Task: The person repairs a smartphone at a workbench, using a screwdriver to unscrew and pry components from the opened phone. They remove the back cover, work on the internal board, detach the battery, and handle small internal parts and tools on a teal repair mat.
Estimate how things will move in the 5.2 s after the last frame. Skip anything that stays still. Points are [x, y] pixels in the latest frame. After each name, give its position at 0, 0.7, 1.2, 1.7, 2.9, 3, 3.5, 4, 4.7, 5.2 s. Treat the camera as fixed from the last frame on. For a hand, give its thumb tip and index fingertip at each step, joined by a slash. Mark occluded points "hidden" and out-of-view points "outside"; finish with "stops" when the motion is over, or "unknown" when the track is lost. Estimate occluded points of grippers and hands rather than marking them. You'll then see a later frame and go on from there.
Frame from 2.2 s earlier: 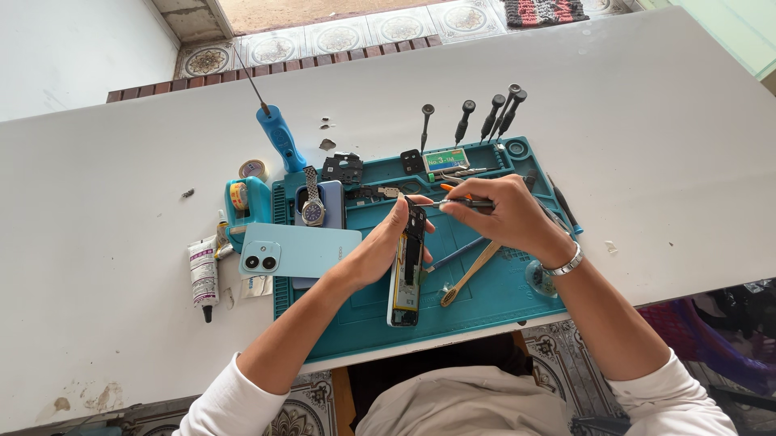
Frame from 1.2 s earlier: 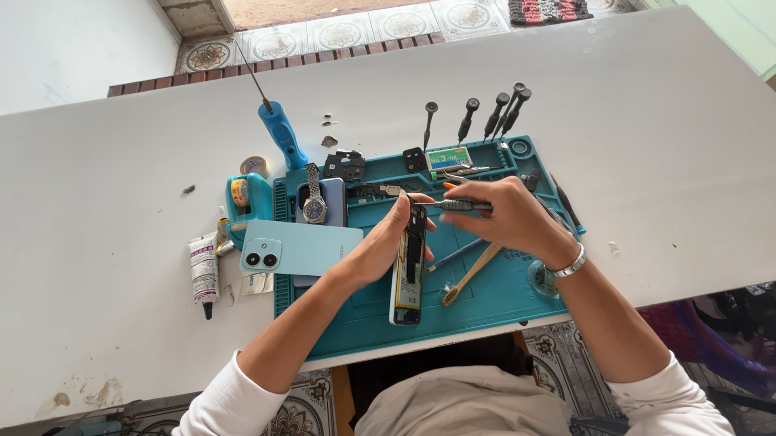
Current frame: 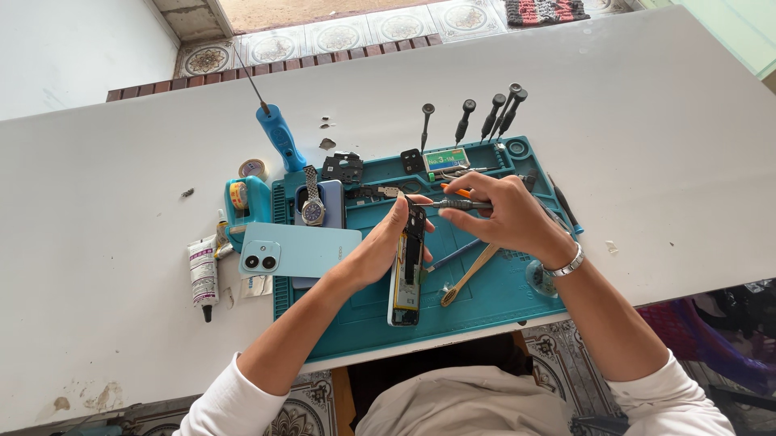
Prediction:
right hand: [447, 217]/[450, 191] [447, 213]/[453, 201] [447, 212]/[453, 201] [456, 203]/[466, 198] stops

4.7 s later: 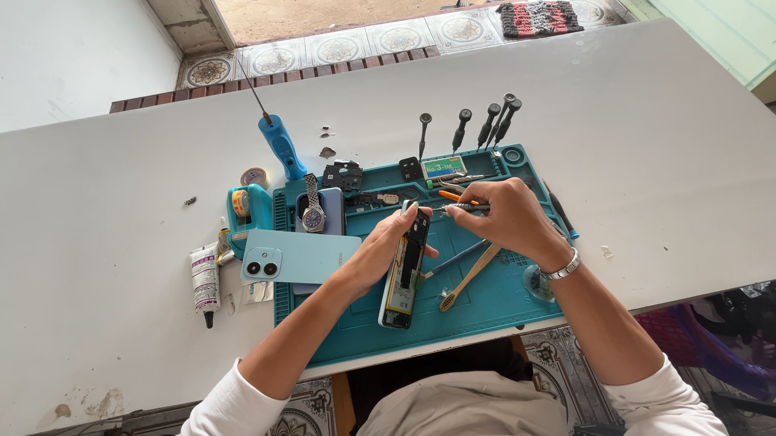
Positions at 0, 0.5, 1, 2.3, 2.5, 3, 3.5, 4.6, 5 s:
left hand: [410, 207]/[432, 219] [408, 207]/[428, 216] [408, 206]/[426, 201] [396, 201]/[427, 205] [392, 201]/[427, 207] [395, 204]/[433, 218] [392, 215]/[428, 220] stops
right hand: [452, 213]/[463, 208] [453, 213]/[463, 208] [452, 214]/[461, 209] [448, 217]/[451, 207] [445, 215]/[448, 205] [445, 216]/[450, 209] [445, 224]/[442, 207] [442, 217]/[451, 201] [441, 224]/[444, 201]

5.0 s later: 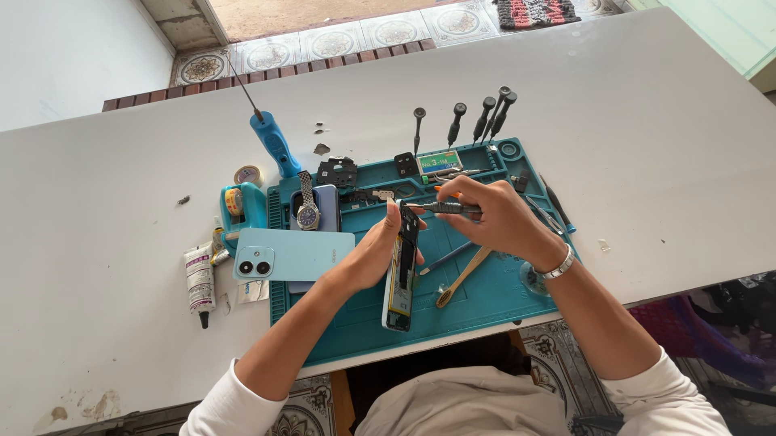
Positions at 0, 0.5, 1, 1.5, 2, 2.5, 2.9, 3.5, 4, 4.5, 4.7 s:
right hand: [438, 221]/[440, 197] [438, 220]/[445, 182] [443, 203]/[445, 181] [438, 222]/[444, 202] [440, 219]/[445, 208] [439, 221]/[443, 194] [457, 185]/[450, 186] [442, 216]/[437, 196] stops

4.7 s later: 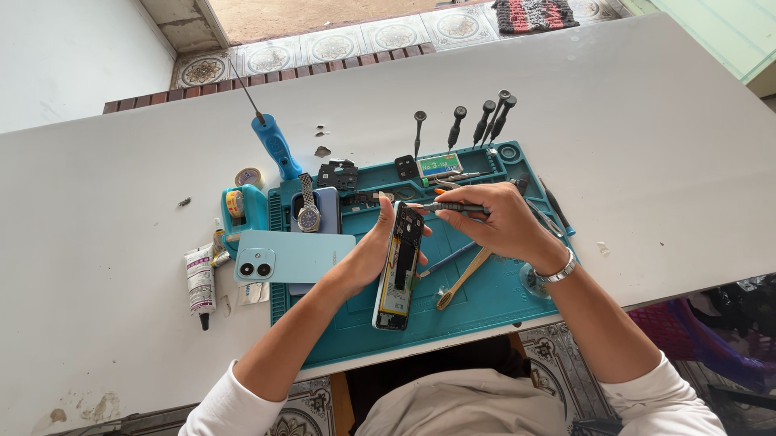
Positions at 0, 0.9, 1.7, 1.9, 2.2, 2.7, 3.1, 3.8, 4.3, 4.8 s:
left hand: [381, 204]/[427, 212] [387, 212]/[423, 215] [382, 209]/[419, 224] [381, 207]/[417, 222] [383, 208]/[419, 222] [381, 204]/[418, 215] [393, 203]/[406, 199] [390, 202]/[412, 197] [390, 199]/[410, 199] [384, 195]/[416, 203]
right hand: [443, 218]/[440, 202] [439, 216]/[447, 209] [439, 224]/[445, 191] [437, 243]/[446, 192] [437, 235]/[446, 192] [440, 219]/[446, 211] [449, 224]/[461, 212] [448, 225]/[457, 212] [446, 222]/[457, 213] [443, 215]/[454, 203]

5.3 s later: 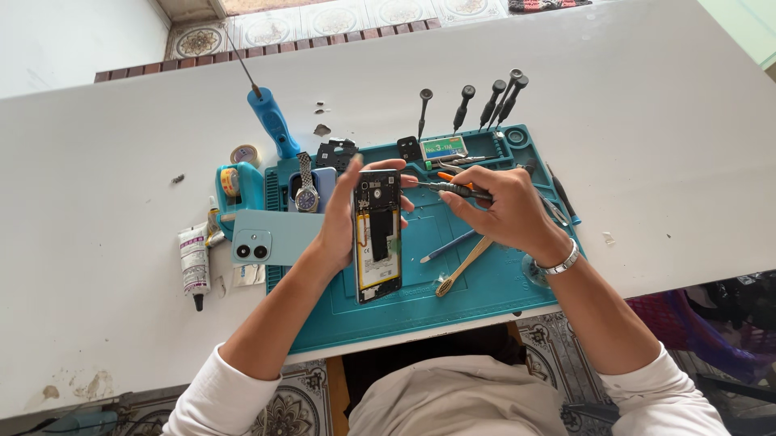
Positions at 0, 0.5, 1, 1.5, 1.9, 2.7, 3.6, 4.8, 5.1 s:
opened smartphone with exposed battery: [378, 236] [381, 241] [388, 245] [392, 246] [393, 243] [364, 185] [333, 182] [420, 260] [420, 260]
dark grey precision screwdriver: [455, 189] [435, 210] [435, 207] [440, 205] [444, 202] [458, 183] [435, 223] [430, 229] [423, 216]
light blue phone back cover: [289, 239] [289, 239] [289, 239] [289, 239] [289, 239] [287, 255] stops
bamboo toothbrush: [464, 266] [464, 266] [464, 266] [464, 266] [464, 266] [464, 266] [441, 234] [477, 177] [469, 164]
left hand: [355, 163]/[405, 165] [356, 168]/[419, 183] [370, 173]/[431, 191] [370, 191]/[412, 175] [374, 189]/[413, 184] [332, 162]/[323, 140] [293, 156]/[285, 145] [377, 195]/[381, 162] [411, 231]/[409, 215]
right hand: [445, 199]/[450, 186] [431, 228]/[429, 207] [431, 224]/[431, 204] [439, 206]/[438, 207] [433, 215]/[433, 195] [442, 196]/[459, 208] [459, 244]/[462, 233] [428, 287]/[438, 226] [430, 235]/[449, 217]

